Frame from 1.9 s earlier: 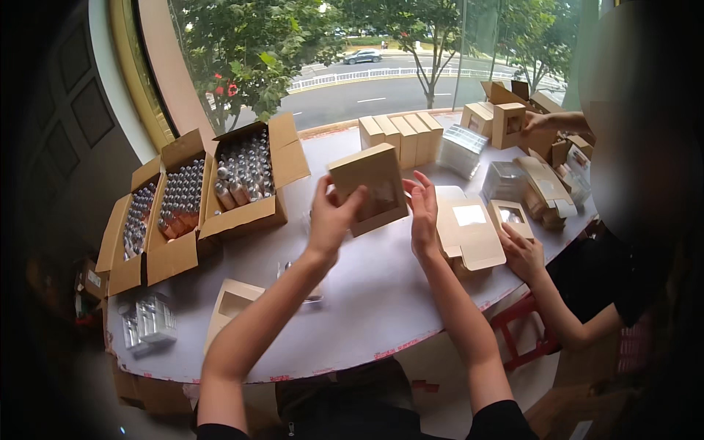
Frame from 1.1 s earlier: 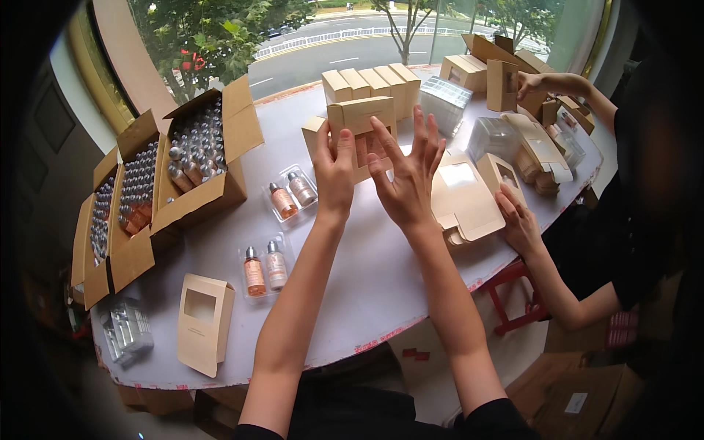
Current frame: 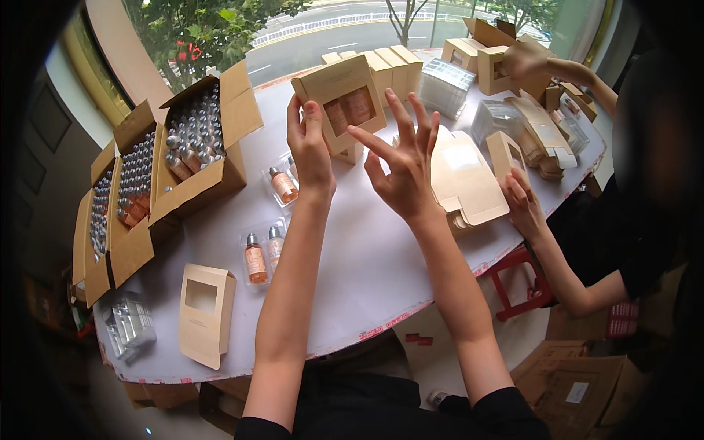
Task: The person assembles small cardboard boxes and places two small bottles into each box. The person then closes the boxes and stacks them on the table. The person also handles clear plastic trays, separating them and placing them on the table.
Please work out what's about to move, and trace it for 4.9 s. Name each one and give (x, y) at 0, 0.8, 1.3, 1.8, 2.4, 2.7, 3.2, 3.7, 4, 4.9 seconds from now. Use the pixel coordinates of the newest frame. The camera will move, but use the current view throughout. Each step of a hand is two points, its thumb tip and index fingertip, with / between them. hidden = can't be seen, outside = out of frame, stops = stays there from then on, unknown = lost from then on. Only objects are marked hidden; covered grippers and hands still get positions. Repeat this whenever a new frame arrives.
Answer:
closed kraft window box with bottles: (341, 103) (374, 113) (355, 109) (348, 124) (344, 127) (346, 127) (361, 128) (350, 136) stops
left hand: (308, 100)/(303, 88) (350, 105)/(342, 88) (326, 98)/(325, 86) (301, 114)/(316, 101) (298, 118)/(319, 105) (301, 117)/(322, 104) (319, 113)/(335, 105) (329, 111)/(325, 103) (336, 114)/(321, 103) (336, 114)/(321, 104)
right hand: (376, 154)/(351, 137) (376, 146)/(372, 106) (375, 155)/(368, 141) (379, 136)/(398, 107) (374, 139)/(388, 110) (377, 137)/(389, 111) (390, 140)/(397, 112) (383, 139)/(389, 116) stops

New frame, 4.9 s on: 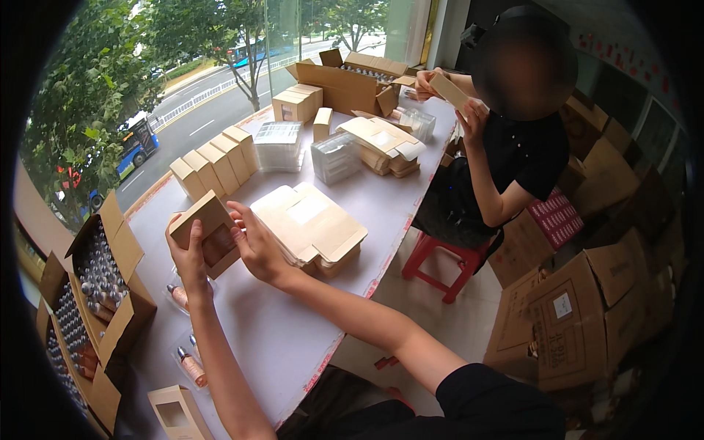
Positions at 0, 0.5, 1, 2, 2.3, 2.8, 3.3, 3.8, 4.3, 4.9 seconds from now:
closed kraft window box with bottles: (208, 234) (208, 234) (206, 235) (219, 230) (236, 202) (250, 201) (221, 239) (209, 220) (170, 214) (182, 192)
closed kraft window box with bottles: (164, 248) (164, 248) (164, 248) (164, 248) (164, 248) (173, 256) (174, 240) (193, 207) (170, 202) (187, 177)
left hand: (193, 220)/(181, 214) (194, 220)/(181, 213) (191, 221)/(176, 212) (154, 235)/(149, 224) (163, 232)/(164, 221) (161, 228)/(179, 218) (163, 225)/(182, 214) (131, 228)/(136, 212) outside outside
right hand: (234, 227)/(232, 203) (233, 226)/(232, 203) (231, 228)/(230, 203) (234, 237)/(236, 210) (249, 217)/(260, 191) (273, 210)/(273, 181) (230, 244)/(231, 205) (205, 240)/(221, 191) (171, 228)/(192, 192) (180, 207)/(209, 178)

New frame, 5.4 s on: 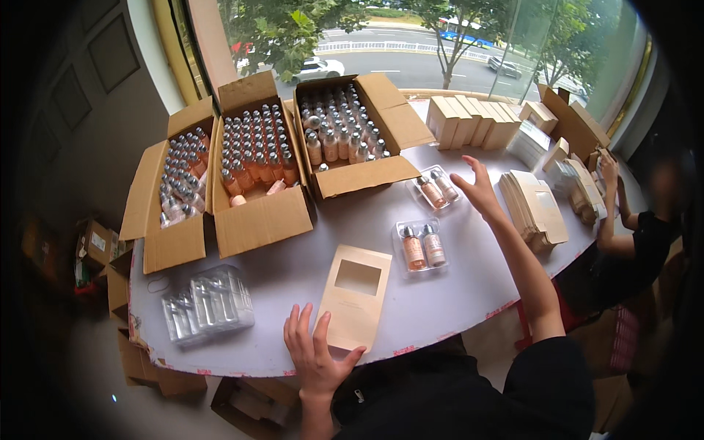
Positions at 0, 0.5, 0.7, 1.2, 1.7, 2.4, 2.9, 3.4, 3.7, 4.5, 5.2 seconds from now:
kraft window box: (354, 297) (365, 302) (383, 311) (451, 302) (457, 315) (446, 345) (449, 353) (455, 358) (453, 367) (459, 368) (423, 351)
left hand: (367, 343)/(325, 314) (384, 348)/(355, 319) (393, 361)/(380, 335) (430, 314)/(407, 272) (438, 326)/(434, 289) (442, 357)/(432, 330) (427, 371)/(395, 325) (448, 373)/(435, 353) (442, 372)/(418, 352) (450, 387)/(439, 349) (401, 367)/(373, 343)
right hand: (451, 178)/(464, 158) (407, 338)/(396, 308) (415, 331)/(408, 311) (469, 319)/(479, 306) (472, 331)/(482, 322) (444, 367)/(441, 315) (451, 365)/(459, 331) (471, 336)/(470, 308) (466, 358)/(462, 353) (481, 364)/(464, 362) (457, 370)/(447, 322)

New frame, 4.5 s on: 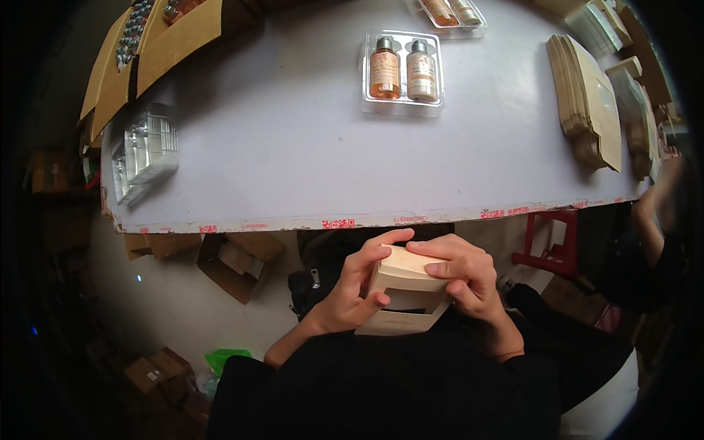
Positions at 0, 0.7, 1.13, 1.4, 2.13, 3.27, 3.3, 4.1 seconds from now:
kraft window box: (406, 289) (347, 242) (336, 215) (285, 190) (270, 169) (346, 181) (348, 181) (379, 118)
clear tray with two bottles: (403, 71) (403, 71) (403, 71) (403, 71) (412, 153) (375, 183) (375, 182) hidden
left hand: (388, 310)/(389, 243) (304, 259)/(279, 206) (334, 263)/(344, 185) (293, 235)/(269, 159) (281, 215)/(241, 132) unknown
right hand: (444, 295)/(427, 276) (404, 290)/(411, 203) (358, 199)/(348, 167) (430, 53)/(394, 23) (450, 187)/(403, 100) (409, 219)/(429, 119) (416, 218)/(443, 121) (388, 210)/(455, 125)

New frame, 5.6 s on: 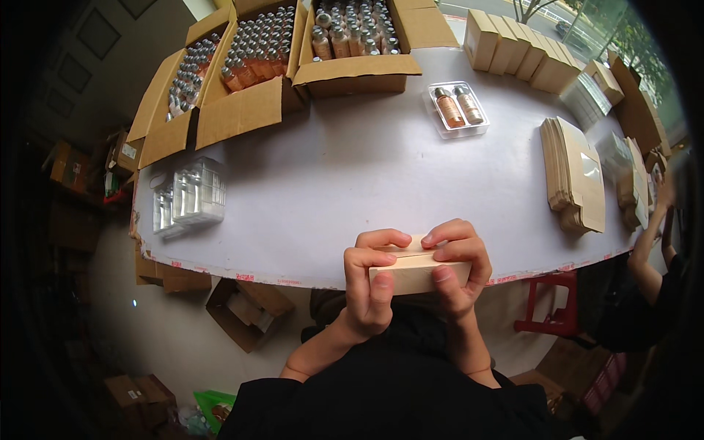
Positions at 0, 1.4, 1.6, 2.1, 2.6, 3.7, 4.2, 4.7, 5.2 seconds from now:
kraft window box: (416, 267) (514, 97) (498, 46) (473, 39) (465, 35) stops
foldable kraft window box: (581, 174) (581, 174) (581, 174) (581, 174) (581, 174) (582, 174) (578, 170) (587, 175) (451, 212)
left hand: (384, 274)/(387, 257) (261, 233)/(265, 222) (265, 236)/(269, 226) (270, 236)/(274, 228) (268, 237)/(271, 230) (289, 231)/(287, 221) (281, 233)/(282, 222) (275, 231)/(276, 219) (408, 292)/(356, 209)
right hand: (436, 266)/(437, 258) (533, 88)/(549, 87) (510, 40)/(530, 43) (466, 31)/(479, 25) (537, 123)/(558, 108) (571, 190)/(593, 165) (563, 189)/(594, 155) (569, 191)/(602, 159) (428, 283)/(491, 228)

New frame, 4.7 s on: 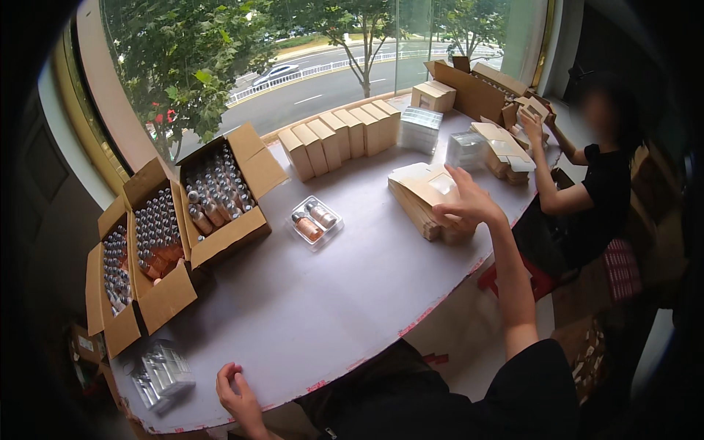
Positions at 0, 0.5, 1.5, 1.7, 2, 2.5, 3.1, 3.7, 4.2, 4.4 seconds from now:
foldable kraft window box: (438, 194) (322, 308) (362, 397) (359, 365) (352, 358) (343, 359) (340, 375) (335, 385) (310, 293) (271, 364)
left hand: (237, 377)/(233, 368) (325, 370)/(269, 337) (360, 429)/(303, 393) (392, 399)/(332, 378) (380, 391)/(335, 381) (371, 371)/(295, 341) (374, 374)/(322, 332) (367, 382)/(336, 355) (297, 391)/(275, 337) (342, 388)/(295, 342)
right hand: (436, 214)/(450, 165) (351, 357)/(352, 302) (372, 417)/(395, 375) (384, 393)/(405, 339) (382, 360)/(373, 358) (366, 354)/(371, 338) (369, 344)/(357, 333) (374, 376)/(342, 357) (401, 291)/(406, 249) (366, 332)/(367, 272)

